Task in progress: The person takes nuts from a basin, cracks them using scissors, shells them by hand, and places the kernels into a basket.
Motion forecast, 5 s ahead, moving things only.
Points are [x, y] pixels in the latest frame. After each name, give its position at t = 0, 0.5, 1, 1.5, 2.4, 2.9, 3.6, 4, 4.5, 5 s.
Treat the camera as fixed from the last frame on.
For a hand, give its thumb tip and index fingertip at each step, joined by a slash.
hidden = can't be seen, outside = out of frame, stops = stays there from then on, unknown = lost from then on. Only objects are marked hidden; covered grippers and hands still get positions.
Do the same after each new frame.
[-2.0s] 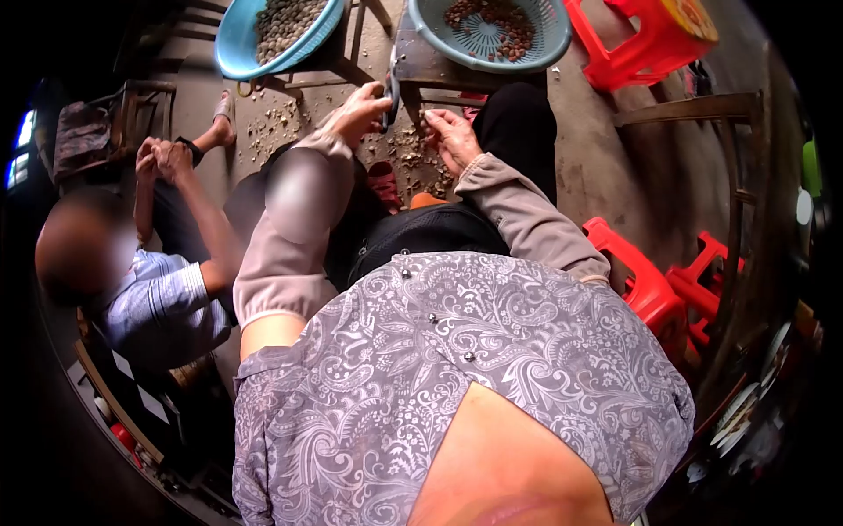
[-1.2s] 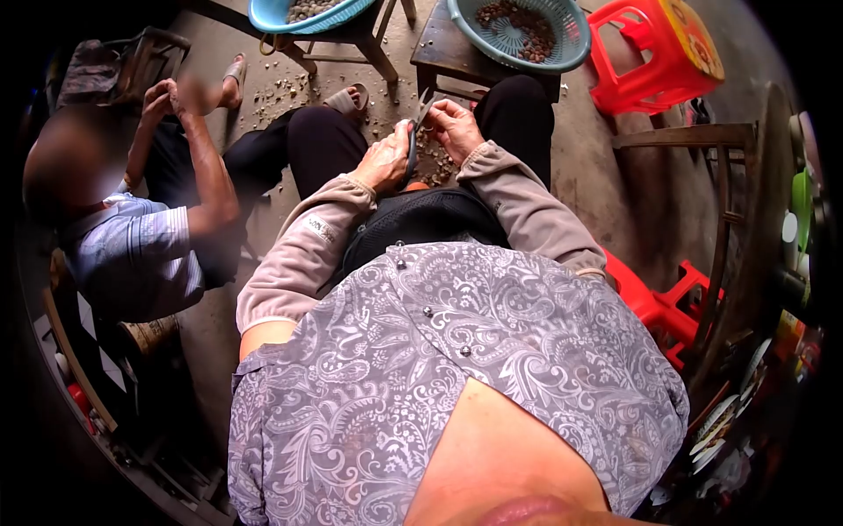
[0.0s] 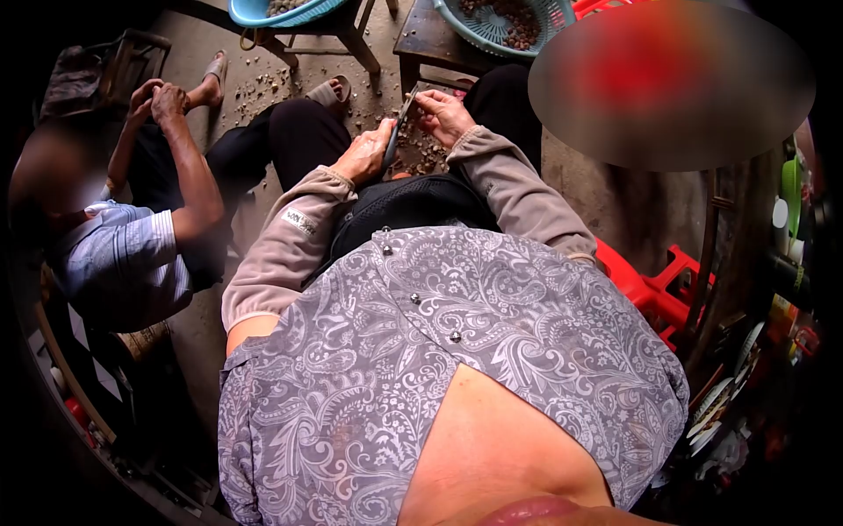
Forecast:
gray-handled scissors: [398, 126] [391, 132] [379, 121] [358, 101] [394, 119] [395, 123] [383, 106] [414, 24] [431, 29] [431, 29]
small pale nut: [414, 97] [406, 106] [403, 94] [386, 103] [413, 92] [414, 91] [414, 89] [432, 92] [415, 90] [405, 105]
left hand: [393, 147]/[394, 126] [392, 152]/[393, 141] [394, 129]/[388, 110] [376, 103]/[367, 90] [386, 129]/[386, 111] [386, 137]/[384, 120] [398, 114]/[376, 97] [424, 42]/[401, 25] [418, 72]/[416, 81] [405, 97]/[397, 99]
right hand: [419, 94]/[419, 99] [407, 104]/[408, 108] [414, 91]/[408, 86] [394, 103]/[393, 98] [418, 93]/[418, 90] [418, 92]/[418, 91] [421, 90]/[422, 84] [440, 92]/[440, 86] [425, 93]/[425, 87] [410, 105]/[411, 101]

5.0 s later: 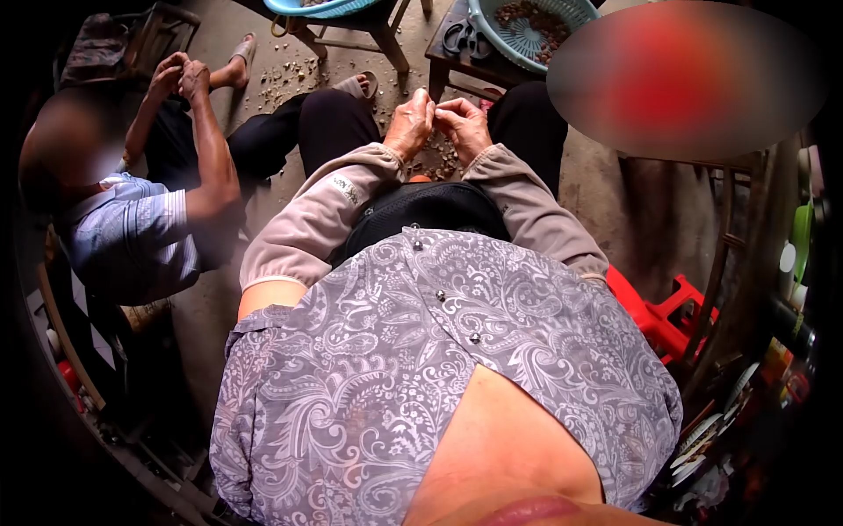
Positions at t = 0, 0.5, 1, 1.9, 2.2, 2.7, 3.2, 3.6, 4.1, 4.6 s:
gray-handled scissors: [466, 36] [466, 36] [466, 36] [466, 36] [466, 36] [466, 36] [466, 36] [447, 56] [414, 95] [418, 113]
small pale nut: hidden hidden hidden hidden hidden outside [459, 78] [453, 82] [447, 87] [439, 88]
left hand: [434, 102]/[426, 104] [414, 108]/[417, 103] [420, 104]/[433, 109] outside outside outside [456, 71]/[458, 62] [484, 45]/[467, 30] [423, 110]/[412, 109] [412, 130]/[412, 103]
right hand: [438, 111]/[440, 106] [445, 102]/[447, 99] [443, 106]/[446, 102] [431, 102]/[440, 112] [430, 104]/[433, 99] [434, 90]/[428, 89] [464, 93]/[460, 91] [474, 90]/[473, 84] [459, 85]/[454, 82] [443, 90]/[441, 87]

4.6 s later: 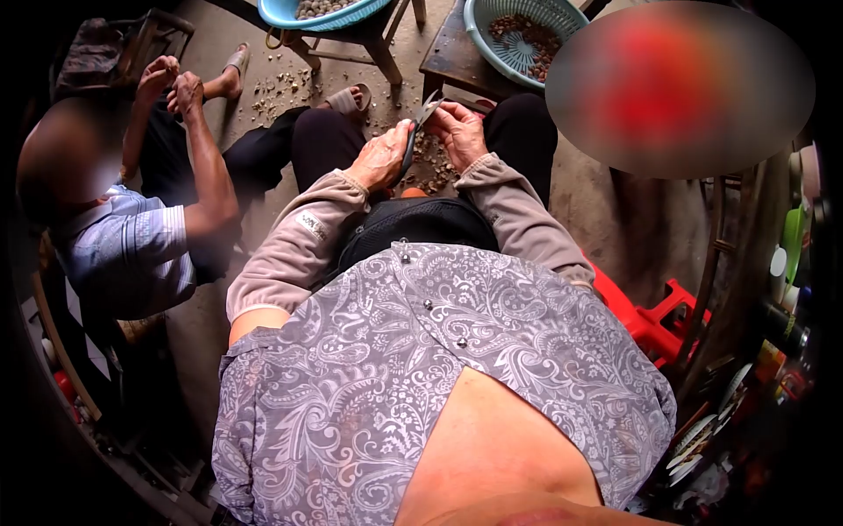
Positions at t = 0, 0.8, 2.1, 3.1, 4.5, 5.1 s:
gray-handled scissors: [414, 131] [396, 140] [452, 55] stops
left hand: [407, 148]/[407, 121] [409, 143]/[410, 132] [431, 114]/[426, 113] [422, 115]/[426, 116] outside [312, 13]/[313, 10]
right hand: [438, 108]/[436, 105] [439, 107]/[434, 107] [435, 115]/[435, 111] [428, 120]/[431, 117] [411, 134]/[424, 144] [424, 116]/[426, 111]

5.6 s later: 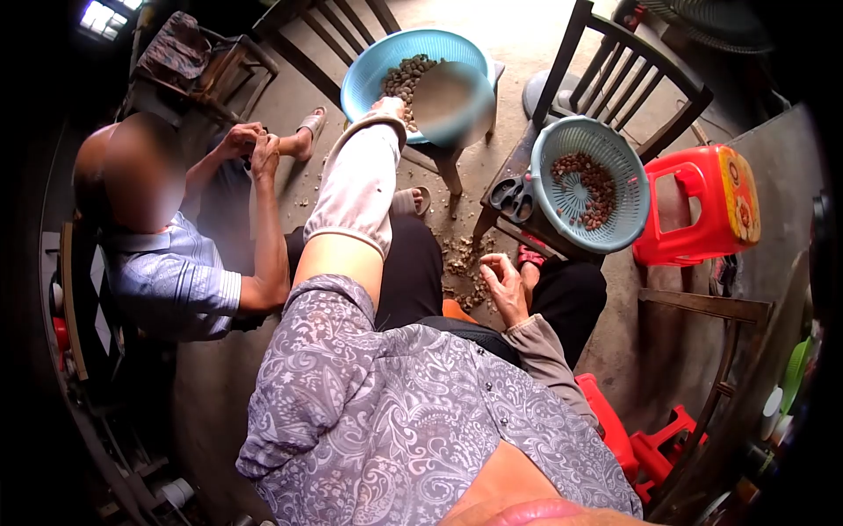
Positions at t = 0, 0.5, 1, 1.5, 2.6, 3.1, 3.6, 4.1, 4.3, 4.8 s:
gray-handled scissors: [514, 196] [514, 196] [514, 196] [520, 195] [456, 277] [452, 279] [456, 281] [465, 278] stops
small pale nut: hidden [406, 83] [490, 253] hidden [487, 266] [472, 271] [485, 262] [492, 252] stops
left hand: [397, 112]/[397, 108] [410, 87]/[405, 80] [480, 268]/[483, 254] [524, 214]/[519, 192] [473, 292]/[474, 289] [464, 286]/[468, 288] [467, 288]/[469, 286] [467, 300]/[465, 282] [459, 304]/[467, 272] [456, 294]/[463, 265]
right hand: [483, 266]/[484, 261] [491, 258]/[485, 251] [502, 251]/[482, 251] [495, 262]/[490, 259] [495, 263]/[489, 267] [473, 267]/[477, 272] [492, 260]/[493, 253] [500, 259]/[499, 251] [499, 256]/[499, 249] [493, 257]/[492, 251]

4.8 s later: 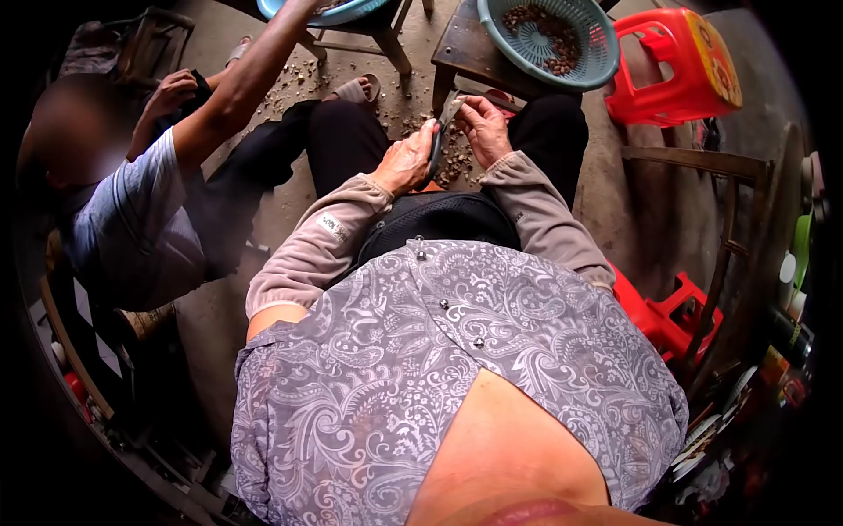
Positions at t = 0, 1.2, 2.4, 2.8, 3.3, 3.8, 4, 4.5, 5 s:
gray-handled scissors: [439, 135] [428, 137] [435, 83] [479, 31] [473, 44] stops
small pale nut: [460, 101] [448, 105] [453, 108] [453, 109] [453, 111] [449, 112] [447, 111] [444, 113] [442, 117]
left hand: [431, 152]/[431, 119] [434, 152]/[433, 132] [452, 97]/[425, 72] [482, 41]/[478, 35] [455, 116]/[442, 110] [445, 112]/[443, 109] [441, 110]/[440, 109] [431, 107]/[433, 104] [436, 103]/[454, 118]
right hand: [462, 104]/[460, 100] [456, 105]/[452, 100] [459, 107]/[453, 98] [470, 104]/[469, 101] [457, 112]/[452, 107] [456, 114]/[451, 113] [453, 113]/[450, 111] [455, 115]/[455, 112] [442, 124]/[446, 119]

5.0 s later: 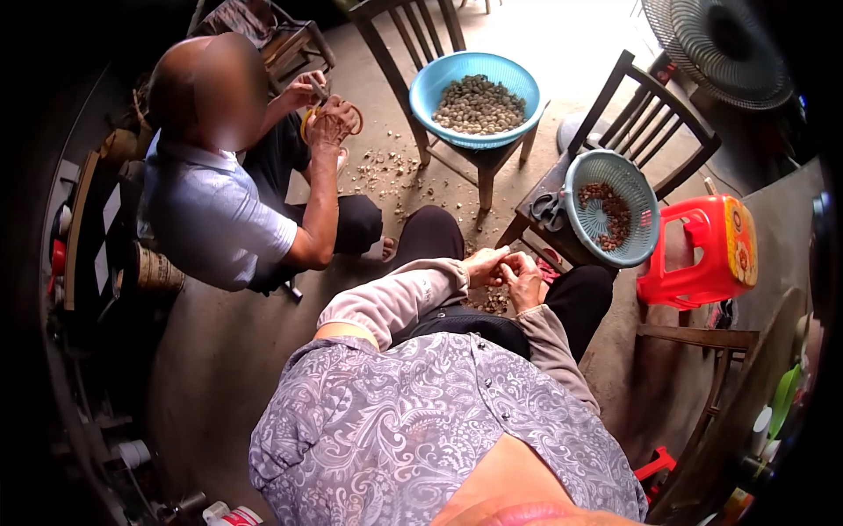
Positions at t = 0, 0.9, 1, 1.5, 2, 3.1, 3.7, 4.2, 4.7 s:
gray-handled scissors: [551, 208] [551, 208] [551, 208] [550, 199] [549, 191] [495, 253] stops
small pale nut: [507, 259] [510, 266] [513, 270] hidden hidden [522, 240] stops
left hand: [507, 247]/[515, 264] [503, 259]/[499, 261] [503, 255]/[499, 260] [555, 185]/[555, 190] [553, 207]/[549, 191] [493, 265]/[491, 248] [486, 266]/[491, 250] [493, 268]/[494, 253] [493, 273]/[496, 245]
right hand: [505, 265]/[510, 262] [517, 261]/[515, 262] [519, 259]/[514, 265] [504, 243]/[500, 246] [508, 259]/[507, 252] [527, 243]/[528, 237] stops

